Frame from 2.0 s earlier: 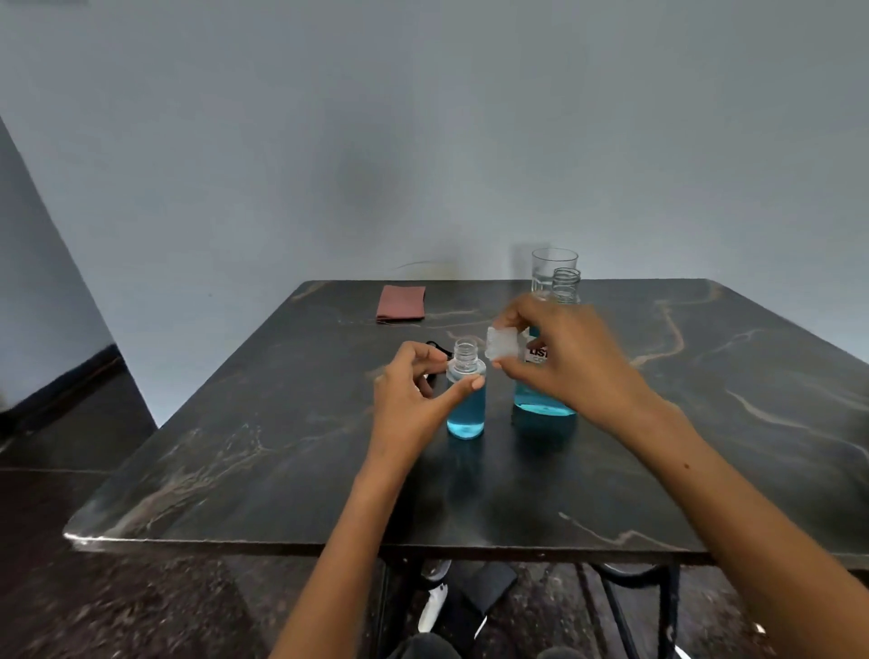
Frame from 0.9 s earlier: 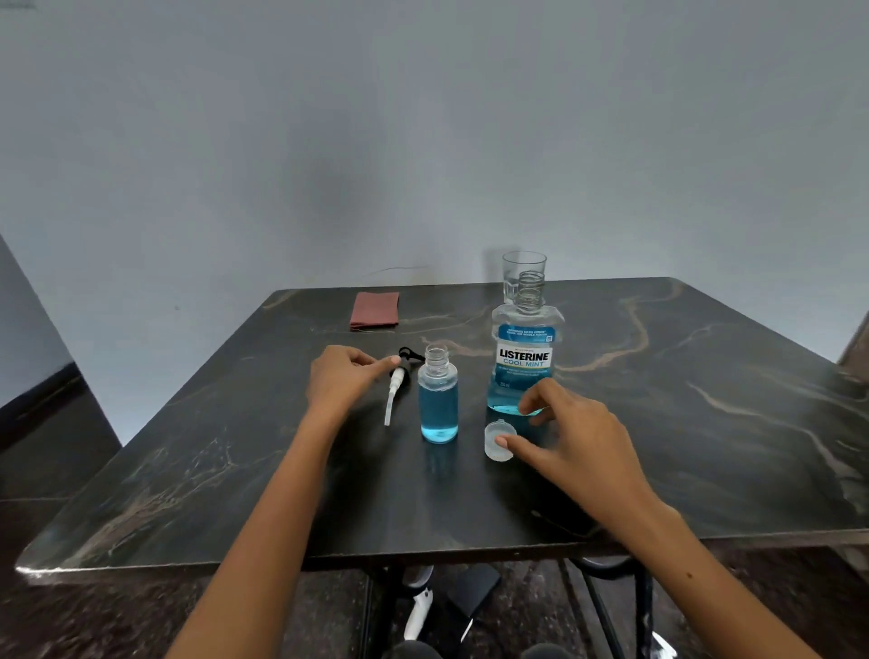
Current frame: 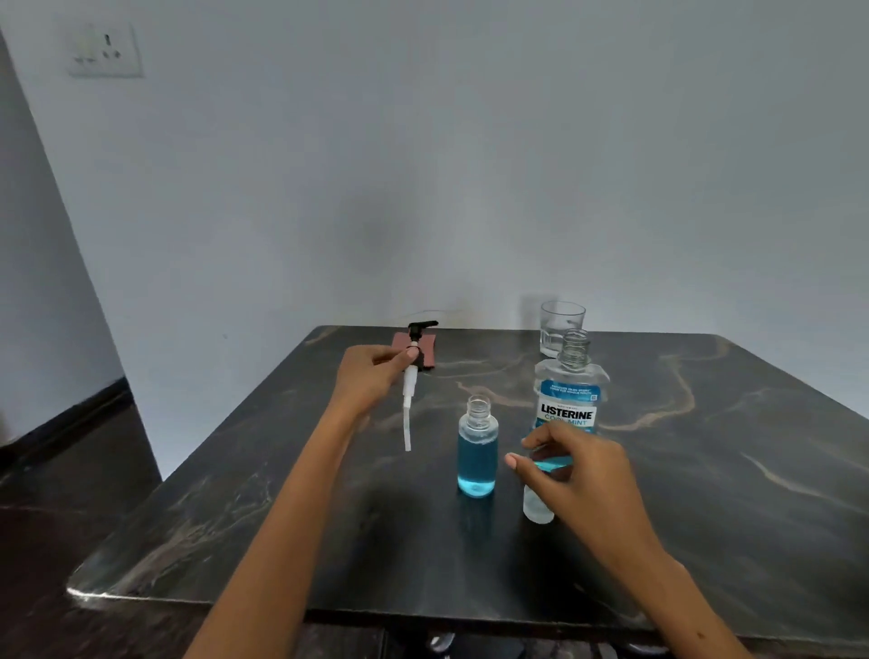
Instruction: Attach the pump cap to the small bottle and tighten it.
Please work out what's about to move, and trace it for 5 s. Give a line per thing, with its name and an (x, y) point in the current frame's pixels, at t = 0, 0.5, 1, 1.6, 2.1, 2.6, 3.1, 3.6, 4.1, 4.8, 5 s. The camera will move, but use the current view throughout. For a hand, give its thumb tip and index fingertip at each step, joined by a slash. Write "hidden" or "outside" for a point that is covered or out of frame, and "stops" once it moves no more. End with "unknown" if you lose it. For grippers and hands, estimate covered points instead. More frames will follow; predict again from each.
black pump cap with white tube: (413, 356) (438, 279) (483, 344) (483, 402) stops
left hand: (418, 349)/(417, 356) (429, 282)/(435, 272) (479, 341)/(479, 323) (462, 395)/(477, 382) (507, 448)/(479, 404) (500, 446)/(487, 415) stops
right hand: (508, 463)/(524, 452) (461, 456)/(480, 410) (465, 452)/(482, 415) (463, 453)/(483, 414) (517, 421)/(504, 373) (468, 418)/(487, 352) (494, 415)/(492, 345) (503, 414)/(506, 350) (478, 409)/(492, 352) (474, 413)/(488, 354) (471, 416)/(489, 366)

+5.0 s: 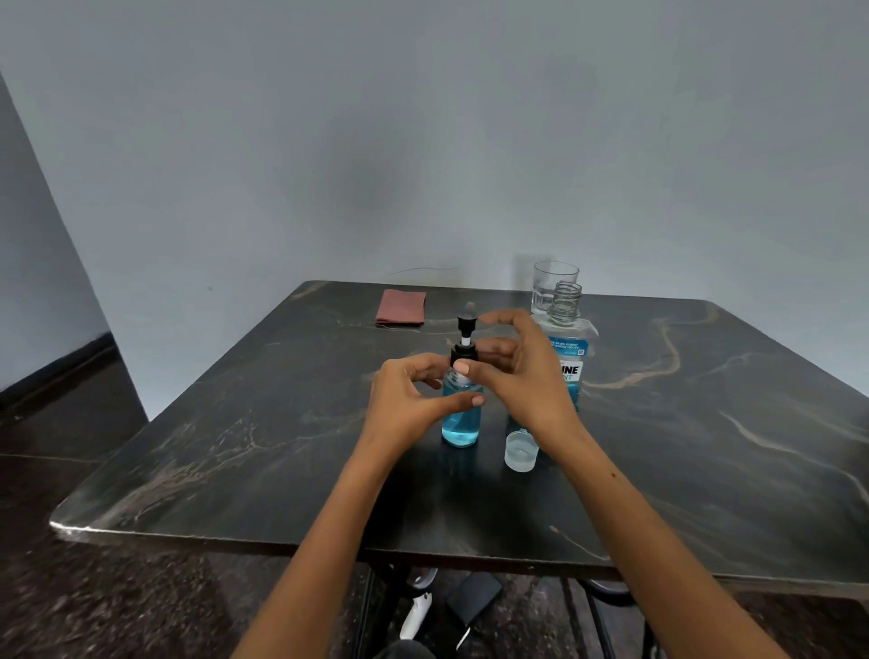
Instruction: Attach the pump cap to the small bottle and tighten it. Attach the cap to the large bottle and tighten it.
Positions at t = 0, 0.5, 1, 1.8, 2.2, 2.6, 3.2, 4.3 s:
small clear bottle of blue liquid: (462, 410) (462, 411) (455, 404) (408, 372) stops
black pump cap with white tube: (463, 356) (464, 354) (457, 351) (408, 330) stops
translucent plastic bottle cap: (521, 451) (521, 451) (521, 451) (530, 454) (608, 411) (626, 298) (575, 289) (569, 296)
left hand: (482, 395)/(469, 366) (484, 395)/(464, 361) (480, 386)/(458, 354) (481, 368)/(470, 359) (547, 348)/(515, 310) (566, 341)/(542, 315) stops
right hand: (457, 367)/(477, 318) (457, 366)/(486, 329) (455, 362)/(487, 331) (520, 459)/(544, 422) (582, 415)/(607, 382) (599, 308)/(612, 280) (553, 299)/(556, 273) (564, 294)/(563, 271)

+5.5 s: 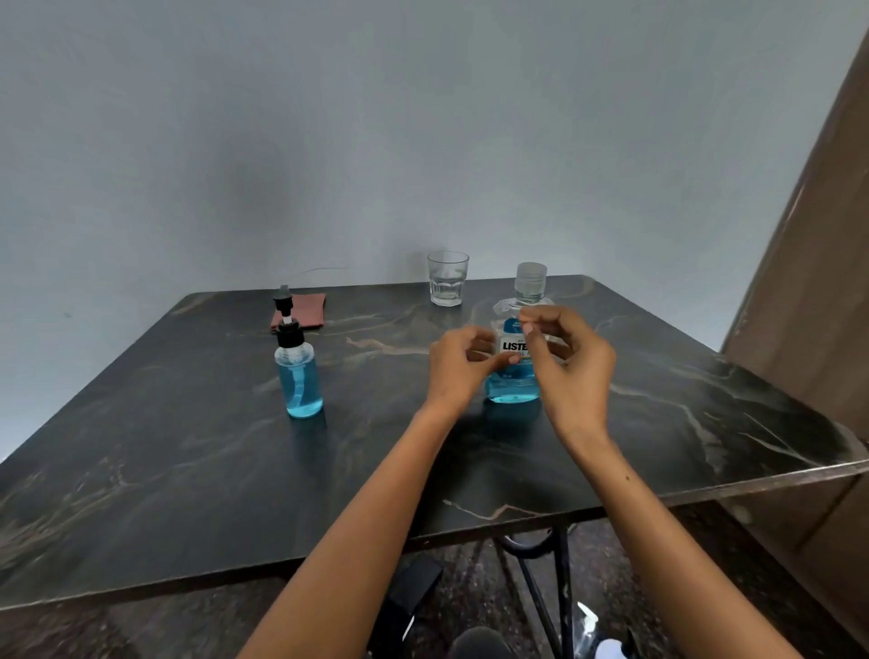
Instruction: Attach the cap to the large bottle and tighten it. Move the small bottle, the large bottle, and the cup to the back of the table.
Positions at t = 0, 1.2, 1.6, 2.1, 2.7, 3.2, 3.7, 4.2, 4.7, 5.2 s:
small clear bottle of blue liquid: (299, 380) (299, 380) (299, 380) (299, 380) (299, 380) (299, 380) (299, 386) (383, 433) (419, 405) (427, 400)
black pump cap with white tube: (289, 334) (289, 334) (289, 334) (289, 334) (289, 334) (289, 334) (292, 339) (382, 379) (421, 356) (429, 353)
clear drinking glass: (447, 279) (447, 279) (440, 270) (385, 290) (361, 362) (364, 364) (364, 364) (364, 364) (364, 364) (372, 366)
left hand: (517, 358)/(493, 339) (282, 324)/(289, 323) (276, 329)/(286, 322) (277, 317)/(292, 321) (281, 318)/(295, 323) (243, 338)/(268, 317) (309, 376)/(288, 355) (381, 431)/(385, 392) (371, 383)/(324, 331) (399, 383)/(359, 340)
right hand: (532, 329)/(522, 312) (409, 297)/(458, 292) (416, 282)/(468, 274) (372, 306)/(414, 293) (364, 402)/(396, 356) (383, 414)/(420, 341) (416, 392)/(429, 357) (369, 410)/(381, 359) (423, 383)/(423, 329) (409, 401)/(442, 297)

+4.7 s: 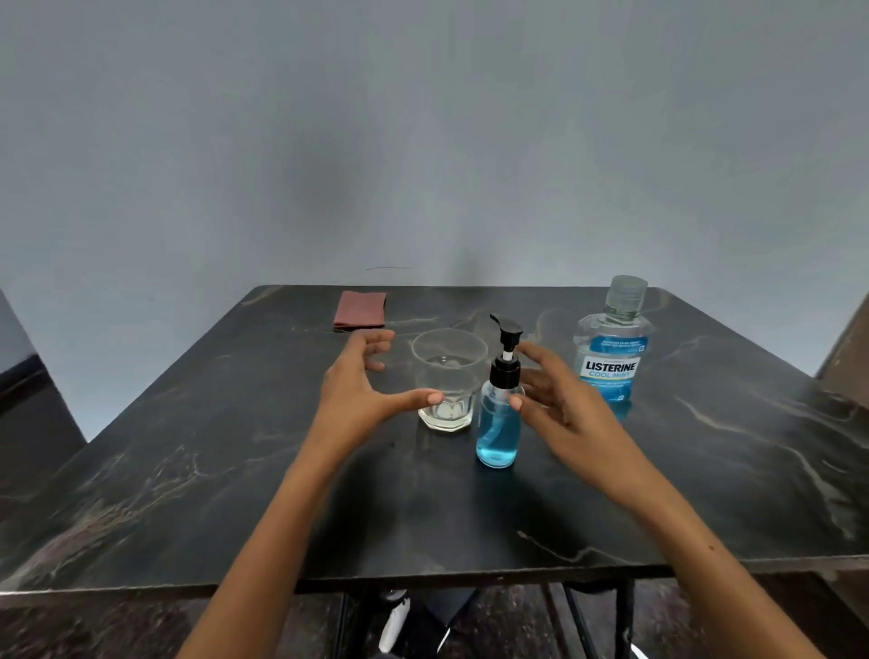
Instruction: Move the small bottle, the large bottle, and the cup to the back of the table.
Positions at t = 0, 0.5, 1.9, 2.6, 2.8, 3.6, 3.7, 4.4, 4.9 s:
small clear bottle of blue liquid: (498, 425) (507, 421) (542, 409) (539, 408) stops
black pump cap with white tube: (505, 372) (513, 369) (510, 353) (500, 355) (503, 355) (502, 353) (502, 353) (509, 348) (515, 341)
left hand: (446, 396)/(397, 335) (472, 396)/(429, 346) (462, 404)/(423, 357) (462, 404)/(424, 348) stops
right hand: (502, 401)/(507, 342) (483, 418)/(531, 310) (510, 415)/(478, 311) (505, 417)/(467, 314) (505, 416)/(470, 316) (497, 418)/(469, 308) (498, 418)/(470, 309) (503, 408)/(478, 306) (501, 402)/(488, 288)

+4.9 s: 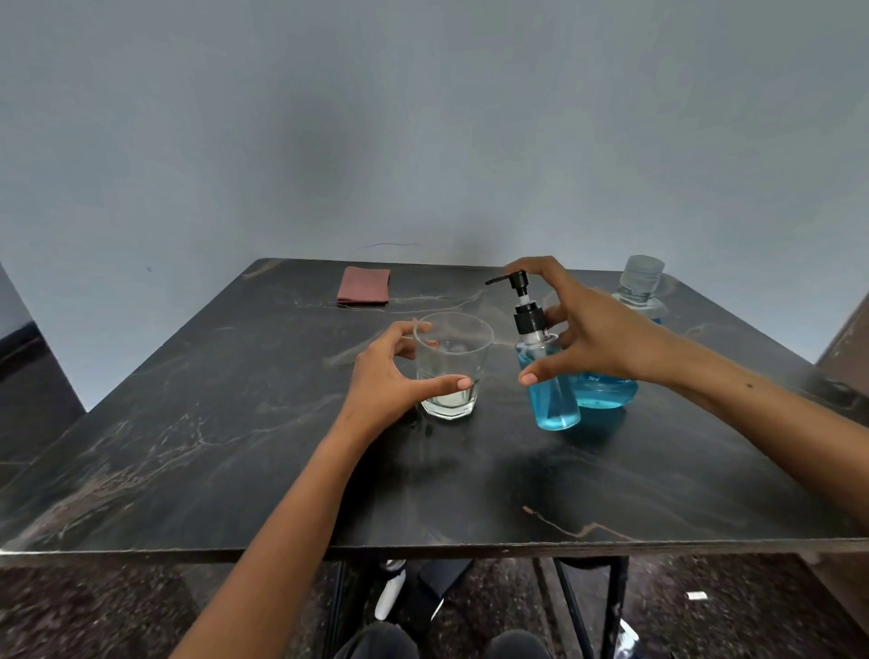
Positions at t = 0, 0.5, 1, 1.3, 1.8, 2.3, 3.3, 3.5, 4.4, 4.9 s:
small clear bottle of blue liquid: (547, 382) (535, 390) (528, 397) (529, 396) (510, 366) (480, 300) (476, 274) stops
black pump cap with white tube: (530, 318) (549, 335) (540, 345) (540, 344) (519, 317) (486, 259) (480, 238) stops
large Listerine bottle: (619, 344) (619, 344) (619, 344) (619, 344) (619, 344) (619, 344) (619, 344) (619, 344) (592, 333) (539, 279)
translucent plastic bottle cap: (641, 274) (641, 274) (641, 274) (641, 274) (641, 274) (641, 274) (641, 274) (641, 274) (611, 264) (550, 223)
clear drinking glass: (451, 365) (452, 365) (451, 366) (452, 365) (442, 345) (431, 290) (428, 267) stops
left hand: (471, 379)/(432, 326) (471, 382)/(434, 328) (472, 382)/(433, 327) (473, 386)/(434, 327) (459, 361)/(422, 315) (441, 303)/(405, 275) (429, 286)/(407, 267) (438, 307)/(425, 297) (445, 323)/(440, 315) (437, 320)/(434, 314)
right hand: (511, 379)/(503, 263) (511, 383)/(560, 312) (504, 402)/(549, 338) (509, 401)/(542, 358) (494, 364)/(523, 334) (468, 298)/(492, 284) (484, 297)/(495, 284) (485, 321)/(485, 308) (550, 373)/(609, 345) (504, 305)/(560, 296)

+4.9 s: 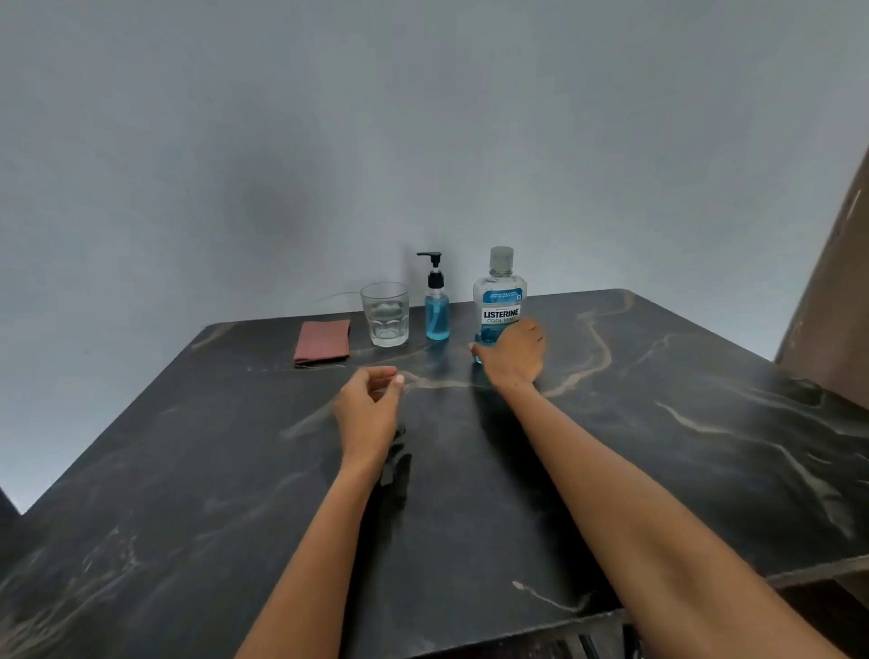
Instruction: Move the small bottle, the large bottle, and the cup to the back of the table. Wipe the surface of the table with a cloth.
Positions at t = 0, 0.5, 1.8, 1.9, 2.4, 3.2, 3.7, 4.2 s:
large Listerine bottle: (500, 314) (482, 291) stops
translucent plastic bottle cap: (501, 258) (480, 244) stops
folded pink cloth: (322, 341) (322, 341) (322, 341) (317, 338) (323, 320) (513, 489) (387, 504) (495, 426)
left hand: (398, 374)/(394, 366) (392, 372)/(391, 363) (309, 362)/(304, 357) (308, 368)/(305, 362) (296, 375)/(296, 367) (320, 506)/(313, 546) (289, 517)/(323, 540) (271, 519)/(320, 532)
right hand: (468, 345)/(523, 328) (457, 318)/(502, 307) (324, 355)/(331, 344) (312, 355)/(319, 349) (327, 311)/(323, 319) (544, 491)/(500, 469) (383, 553)/(352, 502) (488, 446)/(480, 410)

